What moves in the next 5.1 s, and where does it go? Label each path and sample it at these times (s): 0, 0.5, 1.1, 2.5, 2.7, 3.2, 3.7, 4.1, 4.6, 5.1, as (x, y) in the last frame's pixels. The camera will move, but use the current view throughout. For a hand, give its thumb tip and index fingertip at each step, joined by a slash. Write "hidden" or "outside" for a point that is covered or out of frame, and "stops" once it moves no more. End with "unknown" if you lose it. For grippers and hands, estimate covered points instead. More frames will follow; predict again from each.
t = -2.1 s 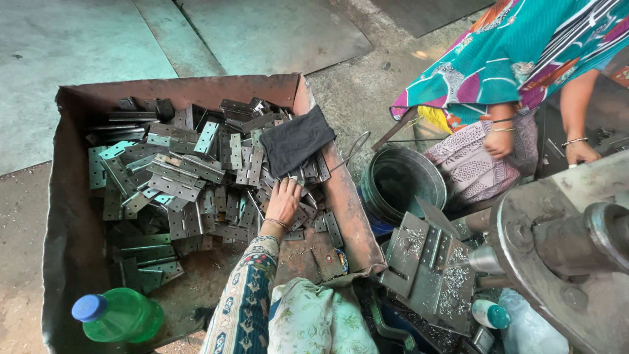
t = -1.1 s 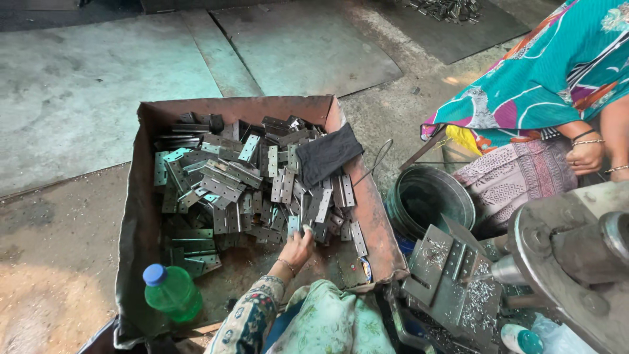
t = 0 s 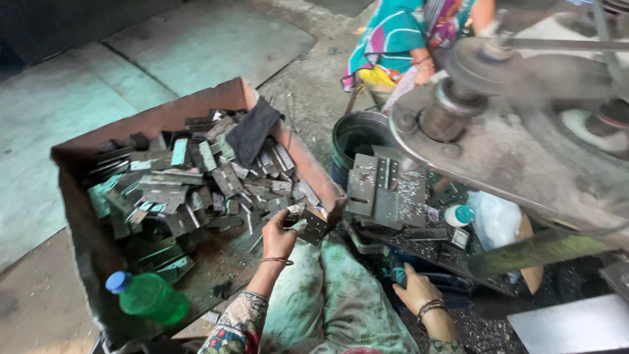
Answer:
bent metal lever with teal grip: (390, 259) (390, 265) (385, 271) (385, 273) (389, 268) (391, 269) (388, 274) (395, 265) (395, 272) (405, 274)
steel hinge: (311, 226) (384, 208) (377, 196) (381, 181) (382, 180) (383, 179) (384, 179) (382, 212) (377, 212) (405, 230)
left hand: (303, 224)/(293, 210) (381, 239)/(390, 226) (374, 214)/(372, 204) (376, 202)/(374, 194) (374, 197)/(374, 192) (378, 199)/(377, 192) (378, 195)/(377, 187) (373, 240)/(375, 230) (371, 234)/(371, 224) (385, 235)/(388, 227)
right hand: (394, 286)/(406, 263) (391, 288)/(404, 262) (385, 293)/(400, 270) (388, 298)/(400, 275) (391, 294)/(404, 272) (391, 296)/(405, 273) (387, 297)/(401, 275) (393, 289)/(407, 266) (388, 294)/(404, 271) (414, 245)/(423, 233)

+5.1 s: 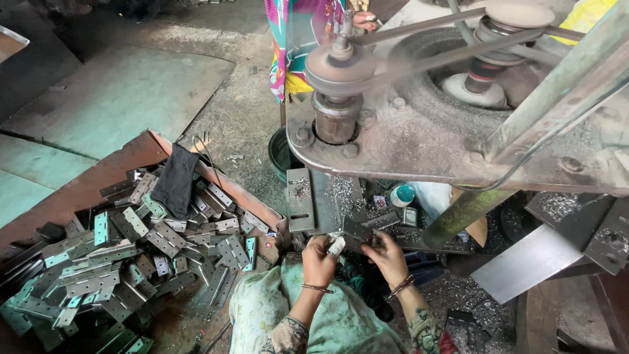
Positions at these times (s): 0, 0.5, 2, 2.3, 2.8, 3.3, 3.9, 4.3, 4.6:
bent metal lever with teal grip: (361, 282) hidden (355, 278) (351, 282) (350, 283) (349, 285) (343, 271) (342, 278) (339, 275)
steel hinge: (353, 236) (325, 217) (326, 198) (322, 193) (320, 188) stops
left hand: (332, 249)/(333, 240) (313, 236)/(311, 222) (326, 224)/(324, 216) (323, 216)/(322, 207) (320, 210)/(318, 206) (321, 214)/(320, 207) (227, 274)/(220, 258) (202, 303)/(190, 294) (205, 287)/(191, 282)
right hand: (366, 248)/(372, 232) (337, 242)/(329, 228) (362, 302)/(370, 272) (356, 302)/(367, 277) (359, 308)/(367, 279) (363, 308)/(367, 280) (358, 299)/(367, 268) (360, 305)/(366, 273) (356, 304)/(365, 273)

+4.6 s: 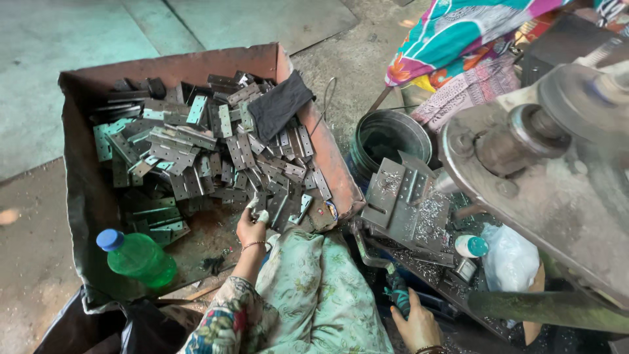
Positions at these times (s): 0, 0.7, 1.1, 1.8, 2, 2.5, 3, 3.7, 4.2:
bent metal lever with teal grip: (394, 276) (406, 283) (407, 284) (396, 287) (397, 292) (389, 294) (390, 292) (383, 291) (405, 284)
steel hinge: (258, 202) (410, 220) (409, 217) (411, 199) (415, 196) (414, 191) (413, 192) (408, 191) (414, 200)
left hand: (266, 215)/(255, 204) (394, 241)/(396, 227) (409, 231)/(403, 217) (399, 219)/(400, 212) (400, 218)/(402, 211) (400, 215)/(403, 209) (401, 207)/(400, 202) (403, 197)/(403, 191) (404, 219)/(402, 211)
right hand: (393, 310)/(412, 288) (400, 306)/(421, 281) (400, 305)/(421, 282) (393, 316)/(410, 292) (390, 313)/(412, 293) (388, 315)/(406, 297) (387, 316)/(405, 294) (394, 317)/(399, 296) (399, 306)/(419, 286)

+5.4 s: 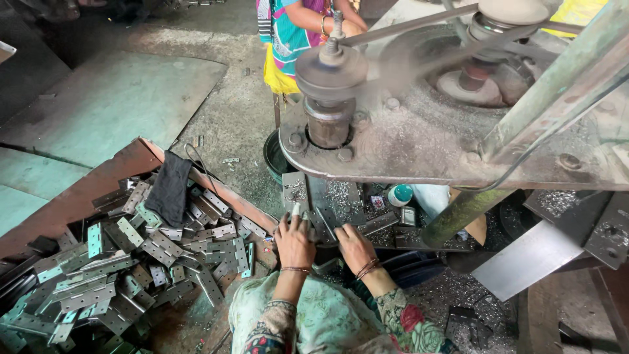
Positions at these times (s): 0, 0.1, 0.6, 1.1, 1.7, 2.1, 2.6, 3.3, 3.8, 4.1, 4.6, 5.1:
steel hinge: (325, 224) (323, 218) (325, 203) (326, 199) (324, 193) (321, 190) stops
steel hinge: hidden hidden hidden hidden hidden hidden hidden (200, 289) (200, 291) (200, 289) (303, 231) (323, 216)
left hand: (310, 230)/(305, 216) (324, 233)/(315, 221) (326, 226)/(323, 219) (327, 221)/(323, 215) (319, 211)/(319, 203) (317, 204)/(316, 196) (321, 221)/(318, 212) (216, 303)/(197, 295) (202, 304)/(186, 298) (199, 303)/(186, 297) (297, 246)/(285, 226) (324, 235)/(320, 224)
right hand: (344, 240)/(339, 228) (341, 241)/(333, 226) (363, 300)/(365, 267) (367, 301)/(374, 270) (367, 308)/(373, 277) (365, 303)/(372, 277) (368, 311)/(373, 277) (366, 308)/(371, 275) (370, 304)/(374, 270) (366, 305)/(371, 273) (357, 302)/(366, 272) (358, 302)/(365, 269)

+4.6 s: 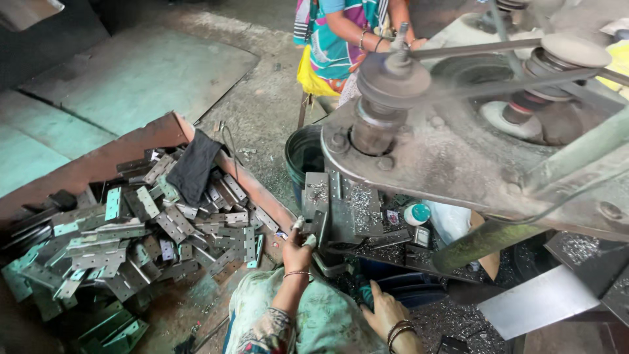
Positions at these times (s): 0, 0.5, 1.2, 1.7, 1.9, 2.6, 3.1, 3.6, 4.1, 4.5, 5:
bent metal lever with teal grip: (360, 281) (361, 281) (361, 291) (357, 299) (359, 293) (355, 293) (353, 286) (359, 289) stops
steel hinge: (318, 227) (341, 216) (342, 202) (339, 205) (339, 199) (335, 195) (336, 192) (340, 194) (342, 232) (362, 250) (345, 220)
left hand: (310, 241)/(301, 220) (340, 234)/(337, 223) (337, 227)/(334, 222) (332, 226)/(333, 218) (335, 223)/(335, 217) (329, 213)/(329, 207) (332, 200)/(330, 198) (335, 209)/(332, 204) (337, 256)/(336, 243) (339, 256)/(340, 244) (334, 234)/(333, 218)
right hand: (362, 307)/(374, 278) (363, 306)/(374, 276) (364, 317)/(375, 287) (362, 322)/(374, 293) (360, 320)/(372, 295) (360, 316)/(369, 286) (362, 309)/(368, 284) (365, 314)/(376, 290) (365, 315)/(377, 287) (367, 276)/(377, 260) (355, 243)/(356, 230)

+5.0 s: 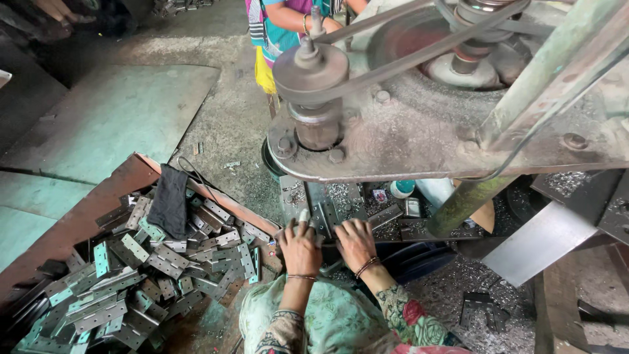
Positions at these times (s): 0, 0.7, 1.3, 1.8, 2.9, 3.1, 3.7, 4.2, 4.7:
bent metal lever with teal grip: (361, 282) (362, 280) (364, 290) (364, 283) (349, 277) (349, 280) stops
steel hinge: (324, 218) (321, 205) (318, 204) (320, 198) (312, 191) stops
steel hinge: hidden hidden hidden hidden (211, 293) (214, 295) (228, 260) (321, 223) (321, 223)
left hand: (315, 237)/(311, 220) (326, 228)/(320, 220) (317, 222)/(316, 216) (321, 218)/(318, 212) (221, 301)/(204, 295) (216, 298)/(196, 302) (234, 274)/(235, 255) (327, 258)/(330, 238) (325, 252)/(318, 234)
right hand: (340, 239)/(338, 226) (371, 305)/(373, 269) (372, 310)/(377, 278) (374, 306)/(377, 275) (366, 306)/(372, 275) (366, 309)/(373, 277) (365, 304)/(371, 274) (362, 306)/(369, 273) (362, 304)/(367, 271)

